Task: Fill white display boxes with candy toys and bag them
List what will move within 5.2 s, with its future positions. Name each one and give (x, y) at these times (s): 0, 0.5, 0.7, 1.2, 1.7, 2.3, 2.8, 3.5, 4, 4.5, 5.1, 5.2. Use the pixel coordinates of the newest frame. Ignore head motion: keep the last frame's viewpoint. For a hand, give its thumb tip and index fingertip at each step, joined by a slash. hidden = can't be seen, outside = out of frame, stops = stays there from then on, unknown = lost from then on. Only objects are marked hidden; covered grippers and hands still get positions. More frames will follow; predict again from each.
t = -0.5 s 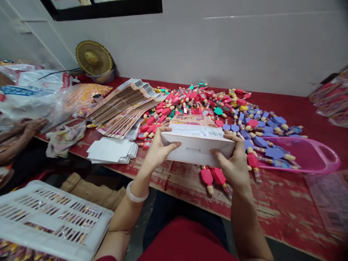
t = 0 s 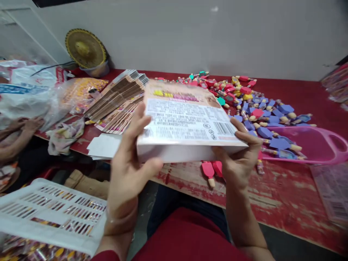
white display box with printed outside: (186, 120) (152, 109) (148, 104) (152, 96) (152, 96) (152, 96) (152, 96) (152, 96) (152, 96) (151, 100) (157, 100) (154, 99)
tan and white cardboard insert: (103, 146) (103, 146) (103, 146) (108, 145) (132, 179) (166, 174) (166, 173) (162, 138) (165, 140) (172, 143) stops
right hand: (208, 142)/(220, 128) (199, 153)/(198, 150) (191, 151)/(189, 149) (176, 156)/(173, 147) (159, 162)/(159, 150) (180, 145)/(170, 152) (191, 147)/(190, 144) (186, 132)/(185, 138) (181, 133)/(184, 133) (191, 138)/(192, 134) (218, 147)/(229, 144) (229, 149)/(232, 147)

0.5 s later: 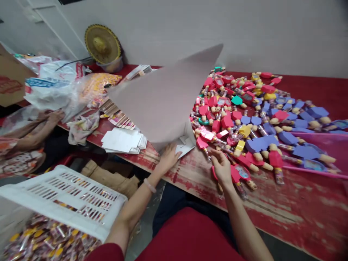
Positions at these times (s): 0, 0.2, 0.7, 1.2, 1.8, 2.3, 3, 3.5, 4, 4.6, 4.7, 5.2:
white display box with printed outside: (166, 105) (161, 100) (167, 92) (167, 92) (167, 92) (167, 92) (167, 92) (167, 92) (165, 96) (170, 97) (168, 95) (174, 99)
tan and white cardboard insert: (121, 139) (121, 139) (120, 139) (145, 177) (180, 176) (180, 175) (175, 137) (177, 138) (184, 142) (187, 143) (186, 143) (170, 152)
yellow candy toy: (240, 146) (240, 146) (240, 146) (240, 146) (240, 146) (240, 146) (240, 146) (240, 146) (240, 146) (242, 146) (247, 147) (181, 145)
left hand: (180, 153)/(178, 146) (182, 157)/(180, 148) (140, 143)/(135, 140) (123, 166)/(127, 163) (180, 166)/(188, 165) (184, 170)/(182, 158) (164, 144)/(159, 140) (158, 139)/(154, 140) (176, 139)/(176, 140) (183, 147)/(182, 141) (184, 149)/(181, 142) (192, 156)/(190, 150)
right hand: (212, 154)/(210, 151) (203, 152)/(200, 149) (185, 155)/(183, 145) (169, 160)/(170, 148) (192, 144)/(180, 151) (204, 147)/(203, 145) (198, 131)/(196, 137) (192, 132)/(196, 132) (203, 138)/(204, 134) (232, 149)/(244, 147) (245, 153)/(247, 151) (193, 150)/(186, 143)

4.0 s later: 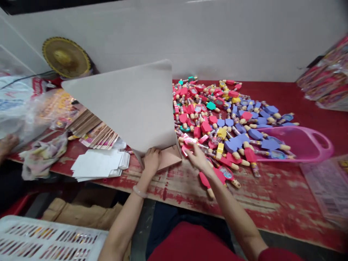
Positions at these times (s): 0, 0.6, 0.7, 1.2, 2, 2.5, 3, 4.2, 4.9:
white display box with printed outside: (140, 112) (146, 112) (144, 111) (151, 114) (143, 118) (144, 123) (141, 122) (137, 119) (117, 124)
tan and white cardboard insert: (166, 157) (169, 158) (169, 158) (152, 172) stops
yellow candy toy: (220, 150) (221, 149) (226, 149) (165, 159) (148, 155) (148, 155) (147, 159) (146, 158) (135, 164)
yellow candy toy: (222, 133) (222, 133) (222, 133) (222, 133) (222, 133) (220, 132) (169, 169) (159, 169) (140, 171)
left hand: (160, 152)/(161, 151) (168, 159)/(167, 152) (169, 160)/(166, 153) (178, 167)/(176, 160) (166, 171)/(169, 172) (146, 147)/(145, 148) (146, 149)/(146, 148) (146, 149)/(148, 147) (129, 159)/(128, 161)
right hand: (186, 147)/(187, 143) (214, 153)/(223, 149) (225, 155)/(226, 152) (177, 163)/(170, 155) (153, 158)/(147, 148) (214, 135)/(226, 132) (184, 173)/(179, 164) (156, 170)/(156, 166) (148, 178)/(145, 164)

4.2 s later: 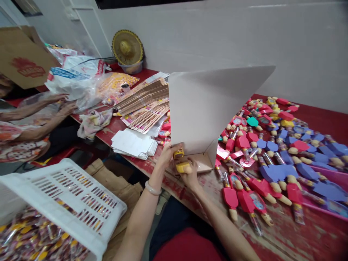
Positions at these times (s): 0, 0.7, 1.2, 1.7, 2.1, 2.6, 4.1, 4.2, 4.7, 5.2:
white display box with printed outside: (200, 115) (161, 119) (147, 129) (150, 119) (163, 113) (180, 104) (172, 115) (171, 114) (174, 113) (164, 116)
yellow candy toy: (178, 153) (166, 155) (166, 154) (172, 147) (172, 146) (173, 144) (167, 148) stops
yellow candy toy: (183, 167) (168, 163) (169, 160) (174, 152) hidden hidden (170, 154) stops
yellow candy toy: hidden hidden hidden (228, 111) (250, 114) (185, 163) (171, 162) stops
green candy toy: hidden hidden hidden hidden hidden hidden (244, 131) (224, 137) (179, 153) (191, 144)
left hand: (183, 145)/(182, 143) (164, 148)/(161, 149) (159, 150)/(155, 154) (165, 144)/(162, 149) unknown
right hand: (180, 168)/(180, 164) (172, 172)/(171, 158) (223, 118)/(221, 118) (226, 115)/(229, 115) (246, 116)/(246, 117) (191, 163)/(183, 158) (254, 129)/(248, 126) (242, 144)/(235, 133) (191, 157)/(181, 161) (203, 128)/(198, 125)

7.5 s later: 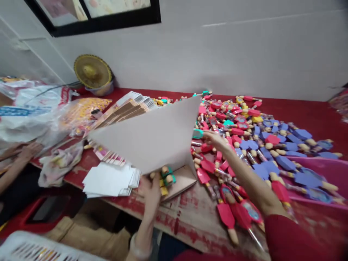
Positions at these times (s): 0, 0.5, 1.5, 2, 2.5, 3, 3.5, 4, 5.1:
white display box with printed outside: (158, 144) (175, 140) (176, 142) (176, 140) (175, 138) (174, 136) (173, 134) (174, 129) (181, 140)
yellow candy toy: (158, 177) hidden hidden (170, 174) stops
yellow candy toy: (162, 183) (170, 181) stops
green candy toy: (198, 134) (195, 189) (180, 189) (181, 183) stops
red candy toy: hidden hidden hidden (251, 195) (250, 193) (214, 191) hidden hidden (178, 159)
left hand: (156, 173)/(150, 174) (166, 167)/(161, 163) (166, 166)/(160, 164) unknown
right hand: (203, 132)/(201, 133) (206, 193)/(198, 187) (185, 188)/(182, 187) (238, 169)/(238, 164) (254, 193)/(251, 189) (216, 189)/(207, 173) (199, 178)/(192, 168) (183, 165)/(183, 164) (179, 161)/(181, 161)

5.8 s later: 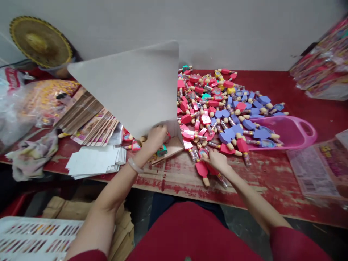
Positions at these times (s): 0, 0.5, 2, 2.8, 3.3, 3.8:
white display box with printed outside: (141, 94) (141, 94) (141, 94) (141, 94) (141, 94) (145, 101)
red candy toy: (202, 169) (201, 164) (175, 139) (170, 141) stops
red candy toy: (227, 149) (230, 148) (174, 132) (171, 131) (176, 132) (176, 132)
left hand: (164, 132)/(165, 131) (206, 180)/(208, 180) (173, 145)/(176, 145) (170, 145)/(168, 130) (146, 136)/(136, 127) (150, 137)/(133, 132)
right hand: (203, 157)/(209, 153) (238, 165)/(239, 166) (178, 133)/(171, 131) (176, 134)/(169, 132) (214, 127)/(214, 119) unknown

